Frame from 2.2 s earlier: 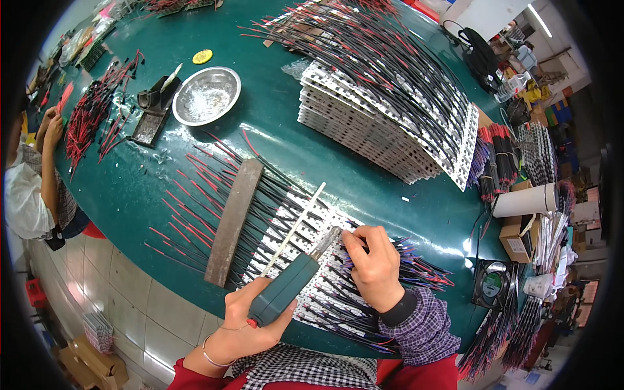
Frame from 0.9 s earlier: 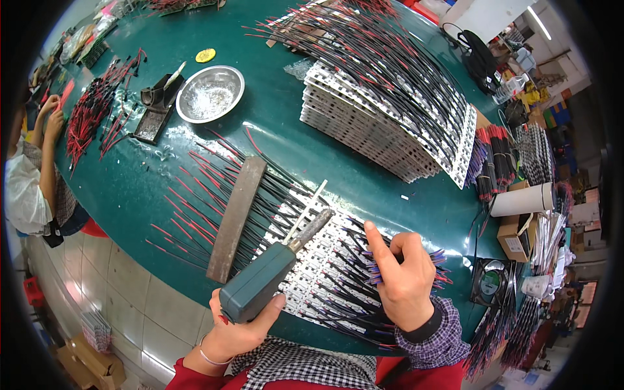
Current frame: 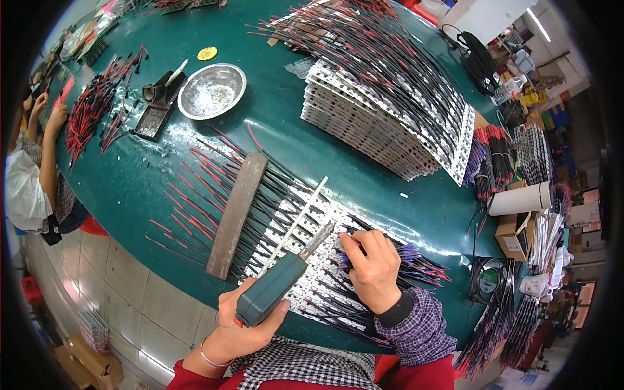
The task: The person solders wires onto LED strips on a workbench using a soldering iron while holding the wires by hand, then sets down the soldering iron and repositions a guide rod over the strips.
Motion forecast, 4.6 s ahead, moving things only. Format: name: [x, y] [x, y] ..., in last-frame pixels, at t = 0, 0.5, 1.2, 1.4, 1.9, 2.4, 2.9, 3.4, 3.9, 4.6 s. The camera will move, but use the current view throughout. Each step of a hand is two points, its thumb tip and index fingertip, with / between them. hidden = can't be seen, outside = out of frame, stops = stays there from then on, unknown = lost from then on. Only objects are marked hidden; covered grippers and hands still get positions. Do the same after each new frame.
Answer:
teal soldering gun: [277, 283] [286, 286] [276, 288] [278, 288] [285, 292] [266, 293] [285, 289] [287, 290] [243, 276] [245, 266]
bunch of black wires with purple and red ends: [398, 259] [397, 260] [398, 261] [397, 260] [396, 262] [396, 264] [397, 264] [398, 266] [399, 259] [442, 252]
left hand: [286, 304]/[280, 290] [289, 305]/[286, 292] [286, 307]/[278, 294] [286, 307]/[279, 293] [288, 311]/[284, 293] [279, 313]/[273, 296] [291, 306]/[283, 295] [290, 308]/[284, 296] [264, 302]/[256, 277] [260, 291]/[247, 264]
right hand: [350, 253]/[345, 235] [349, 254]/[345, 236] [348, 253]/[345, 237] [349, 253]/[344, 238] [344, 254]/[342, 239] [346, 253]/[343, 239] [350, 251]/[344, 238] [349, 251]/[345, 241] [349, 250]/[344, 238] [419, 240]/[411, 218]

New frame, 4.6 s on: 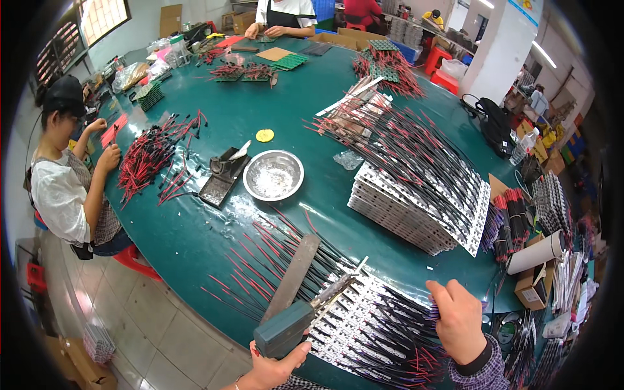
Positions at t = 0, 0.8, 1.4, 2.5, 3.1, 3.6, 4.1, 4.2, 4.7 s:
teal soldering gun: [291, 325] [284, 326] [274, 319] [316, 351] stops
bunch of black wires with purple and red ends: [458, 312] [455, 278] [423, 322] [415, 332] stops
left hand: [302, 345]/[292, 323] [304, 347]/[300, 337] [279, 342]/[287, 322] [318, 365]/[316, 351] stops
right hand: [440, 304]/[433, 287] [438, 281]/[441, 277] [390, 314]/[385, 293] [381, 326]/[372, 313] stops

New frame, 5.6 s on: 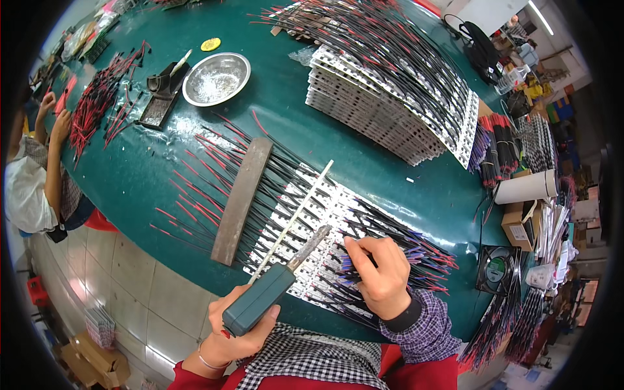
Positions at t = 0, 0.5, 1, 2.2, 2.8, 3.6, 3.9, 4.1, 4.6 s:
teal soldering gun: [265, 293] [268, 295] [275, 295] [274, 301] [278, 301] [273, 297] [255, 299] stops
left hand: [276, 309]/[267, 291] [276, 311]/[269, 295] [280, 312]/[278, 296] [279, 316]/[275, 300] [280, 314]/[274, 302] [276, 313]/[272, 301] [268, 317]/[263, 302] [266, 318]/[259, 304] [265, 318]/[258, 304]
right hand: [357, 264]/[349, 237] [355, 260]/[341, 236] [347, 259]/[341, 242] [347, 260]/[340, 244] [342, 261]/[338, 244] [344, 259]/[338, 244] [345, 260]/[341, 245] [358, 268]/[351, 242] [349, 268]/[340, 243]

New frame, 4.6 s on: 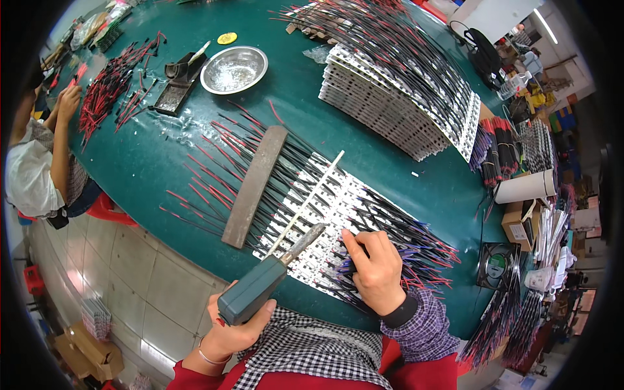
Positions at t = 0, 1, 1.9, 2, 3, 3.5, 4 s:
teal soldering gun: [258, 285] [280, 292] [276, 296] [277, 296] [259, 300] [265, 298] [272, 302]
bunch of black wires with purple and red ends: [400, 266] [395, 266] [394, 266] [394, 266] [397, 273] [394, 277] [391, 276]
left hand: [272, 304]/[266, 289] [283, 307]/[276, 295] [280, 310]/[274, 298] [280, 310]/[275, 297] [272, 316]/[264, 300] [273, 315]/[268, 299] [277, 316]/[272, 299]
right hand: [355, 257]/[348, 231] [355, 258]/[342, 241] [350, 259]/[342, 241] [352, 259]/[341, 241] [359, 266]/[345, 245] [353, 267]/[342, 241] [347, 268]/[338, 249]

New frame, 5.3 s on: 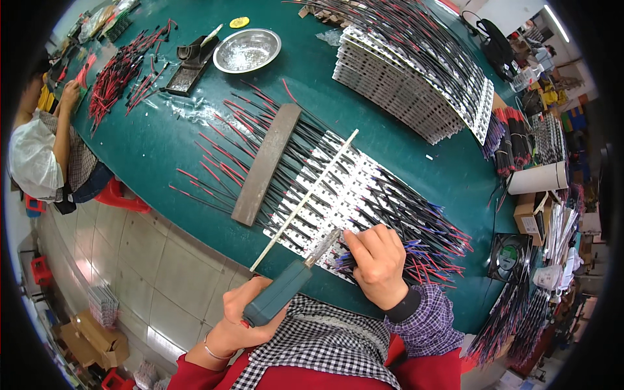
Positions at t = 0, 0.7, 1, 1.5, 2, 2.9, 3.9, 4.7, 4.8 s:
teal soldering gun: [282, 289] [269, 292] [261, 288] [234, 271] [255, 286] [278, 296] stops
left hand: [285, 302]/[282, 285] [280, 304]/[272, 289] [275, 303]/[267, 286] [252, 284]/[245, 267] [267, 300]/[259, 287] [284, 309]/[277, 294] [282, 311]/[276, 296] stops
right hand: [356, 253]/[350, 232] [355, 252]/[350, 235] [360, 258]/[347, 230] [340, 258]/[336, 234] [350, 261]/[344, 237] [348, 256]/[343, 240] stops

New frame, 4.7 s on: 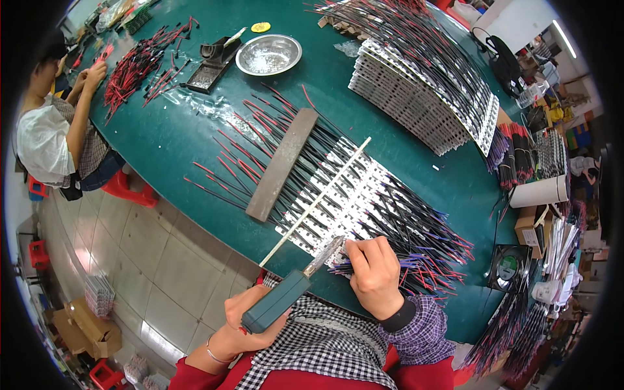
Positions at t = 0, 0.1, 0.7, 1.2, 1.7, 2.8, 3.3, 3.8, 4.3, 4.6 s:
teal soldering gun: [281, 297] [281, 298] [288, 299] [234, 318] [241, 298] [275, 304] [280, 302] [274, 306] [279, 305] [274, 309]
left hand: [286, 308]/[280, 297] [286, 309]/[280, 298] [291, 311]/[283, 301] [243, 322]/[236, 304] [259, 317]/[251, 301] [280, 320]/[273, 304] [283, 317]/[279, 303] [277, 319]/[274, 303] [282, 318]/[277, 304] [278, 320]/[271, 308]
right hand: [354, 259]/[351, 242] [355, 259]/[351, 242] [354, 259]/[350, 242] [352, 259]/[350, 243] [365, 268]/[353, 245] [355, 268]/[343, 252] [347, 268]/[344, 252] [347, 268]/[344, 251] [354, 268]/[343, 252] [354, 268]/[343, 252]

